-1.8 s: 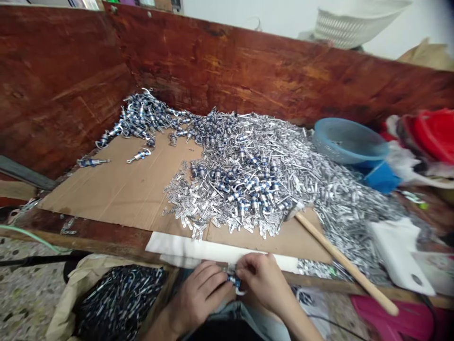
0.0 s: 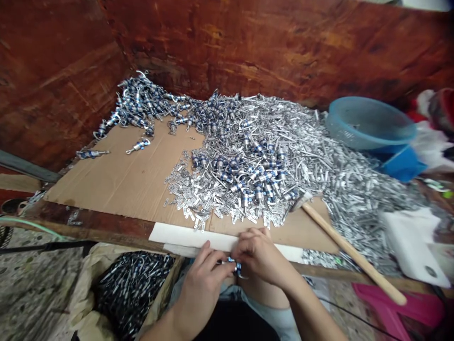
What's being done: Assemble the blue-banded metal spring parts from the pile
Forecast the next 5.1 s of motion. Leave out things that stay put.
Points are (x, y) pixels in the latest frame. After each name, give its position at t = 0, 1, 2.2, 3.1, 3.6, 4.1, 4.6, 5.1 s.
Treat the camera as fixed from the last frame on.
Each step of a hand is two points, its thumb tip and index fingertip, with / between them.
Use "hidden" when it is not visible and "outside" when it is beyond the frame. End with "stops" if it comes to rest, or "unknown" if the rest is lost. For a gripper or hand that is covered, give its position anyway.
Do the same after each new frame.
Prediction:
wooden-handled hammer: (348, 247) (348, 247) (348, 247) (311, 315) (345, 258) (337, 256) stops
blue-banded metal spring hook: (233, 264) (236, 265) (235, 265) (235, 265) (236, 272) (232, 260) (235, 272) (231, 279)
left hand: (225, 267)/(238, 268) (226, 267)/(238, 267) (226, 268)/(238, 269) (227, 268)/(237, 271) (226, 275)/(238, 278) (222, 265)/(228, 251) (226, 266)/(232, 268) (227, 274)/(233, 282)
right hand: (239, 254)/(233, 264) (239, 216)/(238, 219) (266, 238)/(271, 236) (260, 280)/(248, 262) (296, 217)/(296, 207) (239, 243)/(235, 245) (248, 274)/(242, 271) (245, 276)/(234, 272)

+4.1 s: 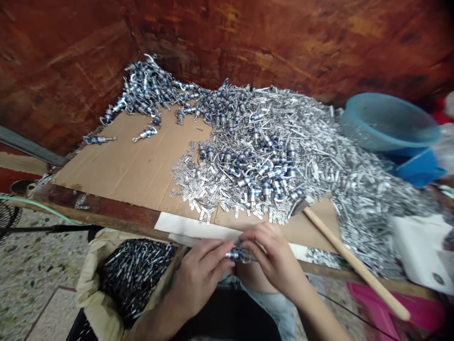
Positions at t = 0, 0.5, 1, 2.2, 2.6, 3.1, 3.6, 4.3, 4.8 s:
wooden-handled hammer: (350, 257) (350, 257) (350, 257) (350, 257) (350, 257) (350, 257) (350, 257) (350, 257) (328, 288)
blue-banded metal spring hook: (238, 254) (241, 265) (236, 272) (235, 262) (239, 259) (234, 260) (236, 261) (236, 260) (239, 261)
left hand: (228, 257)/(235, 244) (232, 259)/(238, 262) (233, 267)/(238, 275) (232, 261)/(235, 261) (233, 262)/(235, 263) (231, 261)/(234, 263) (232, 262)/(235, 263) (231, 260)/(238, 258) (233, 262)/(235, 264)
right hand: (245, 237)/(241, 239) (253, 268)/(248, 264) (250, 270)/(240, 265) (239, 252)/(237, 258) (289, 218)/(290, 215) (238, 252)/(235, 253) (245, 260)/(238, 255) (254, 255)/(242, 246) (290, 240)/(286, 236)

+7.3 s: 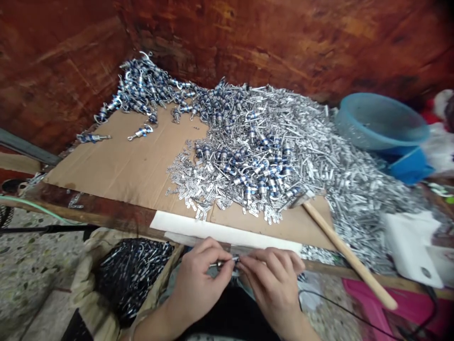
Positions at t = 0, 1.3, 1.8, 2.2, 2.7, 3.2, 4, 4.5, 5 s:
wooden-handled hammer: (343, 249) (343, 249) (343, 249) (343, 249) (343, 249) (344, 263) (302, 302) (359, 263) (354, 252)
blue-banded metal spring hook: (233, 262) (237, 256) (238, 257) (235, 257) (234, 258) (236, 258) (235, 259) (219, 265) hidden
left hand: (228, 259)/(233, 264) (227, 259)/(237, 251) (227, 258)/(234, 255) (228, 259)/(233, 256) (229, 259)/(233, 257) (229, 259)/(233, 258) (228, 260)/(233, 259) (206, 264)/(210, 259) (162, 262)/(163, 255)
right hand: (245, 261)/(241, 259) (247, 205)/(245, 208) (242, 204)/(239, 206) (245, 222)/(241, 227) (236, 240)/(232, 247) (309, 214)/(309, 213) (264, 273)/(254, 255) (323, 216)/(325, 206) (244, 181)/(242, 177)

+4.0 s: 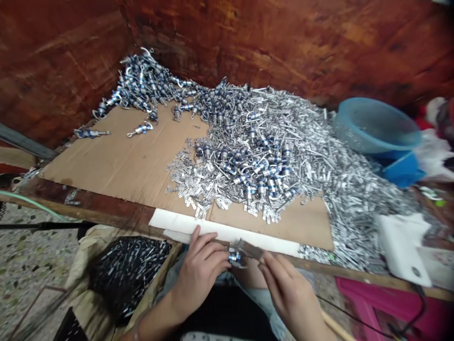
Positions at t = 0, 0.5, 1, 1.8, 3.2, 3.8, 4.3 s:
wooden-handled hammer: (302, 299) (357, 262) (353, 251) stops
blue-banded metal spring hook: (235, 257) (220, 262) hidden hidden hidden hidden hidden
blue-banded metal spring hook: hidden hidden (240, 179) (234, 248) (239, 268) (240, 256) (238, 256)
left hand: (228, 257)/(233, 257) (207, 261)/(210, 256) (162, 259)/(163, 252) (222, 252)/(236, 237) (235, 267)/(240, 260) (232, 259)/(240, 250) (232, 257)/(235, 258)
right hand: (264, 271)/(254, 254) (322, 216)/(324, 206) (245, 180)/(243, 176) (242, 203)/(240, 205) (244, 257)/(241, 265) (253, 211)/(253, 215) (243, 243)/(233, 241)

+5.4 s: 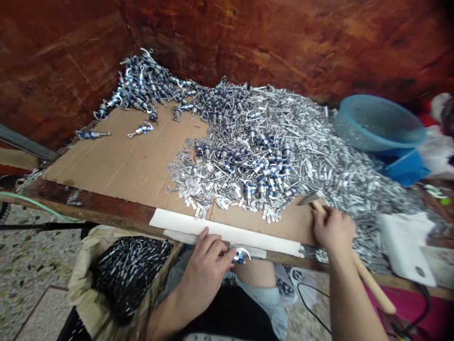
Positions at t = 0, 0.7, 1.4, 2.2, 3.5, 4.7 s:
wooden-handled hammer: (349, 250) (309, 309) (315, 295) (348, 256) stops
blue-banded metal spring hook: (239, 256) (236, 255) (235, 258) (233, 257) (239, 269) (236, 257)
left hand: (230, 259)/(238, 252) (228, 257)/(232, 250) (228, 258)/(231, 257) (223, 261)/(232, 256) (235, 269)/(239, 260) (234, 262)/(235, 256)
right hand: (317, 209)/(322, 208) (272, 278)/(264, 253) (273, 257)/(264, 239) (239, 208)/(236, 210) (246, 259)/(240, 265) (245, 251)/(234, 247)

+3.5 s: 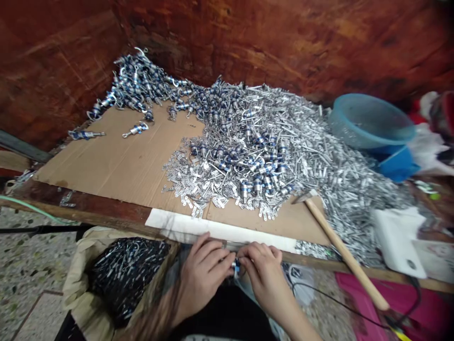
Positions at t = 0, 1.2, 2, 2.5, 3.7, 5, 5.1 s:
wooden-handled hammer: (343, 249) (343, 249) (344, 249) (325, 289) (347, 244) stops
blue-banded metal spring hook: (236, 266) (234, 255) (239, 254) (236, 255) (244, 258) (235, 269) (235, 269)
left hand: (232, 266)/(237, 258) (231, 260)/(233, 254) (232, 258)/(234, 254) (232, 258)/(234, 254) (234, 263)/(243, 259) (228, 260)/(233, 269) (229, 260)/(233, 267)
right hand: (244, 256)/(238, 262) (242, 249)/(232, 244) (296, 213)/(305, 211) (283, 257)/(273, 243) (251, 207)/(250, 208) (245, 261)/(237, 261) (246, 260)/(239, 264)

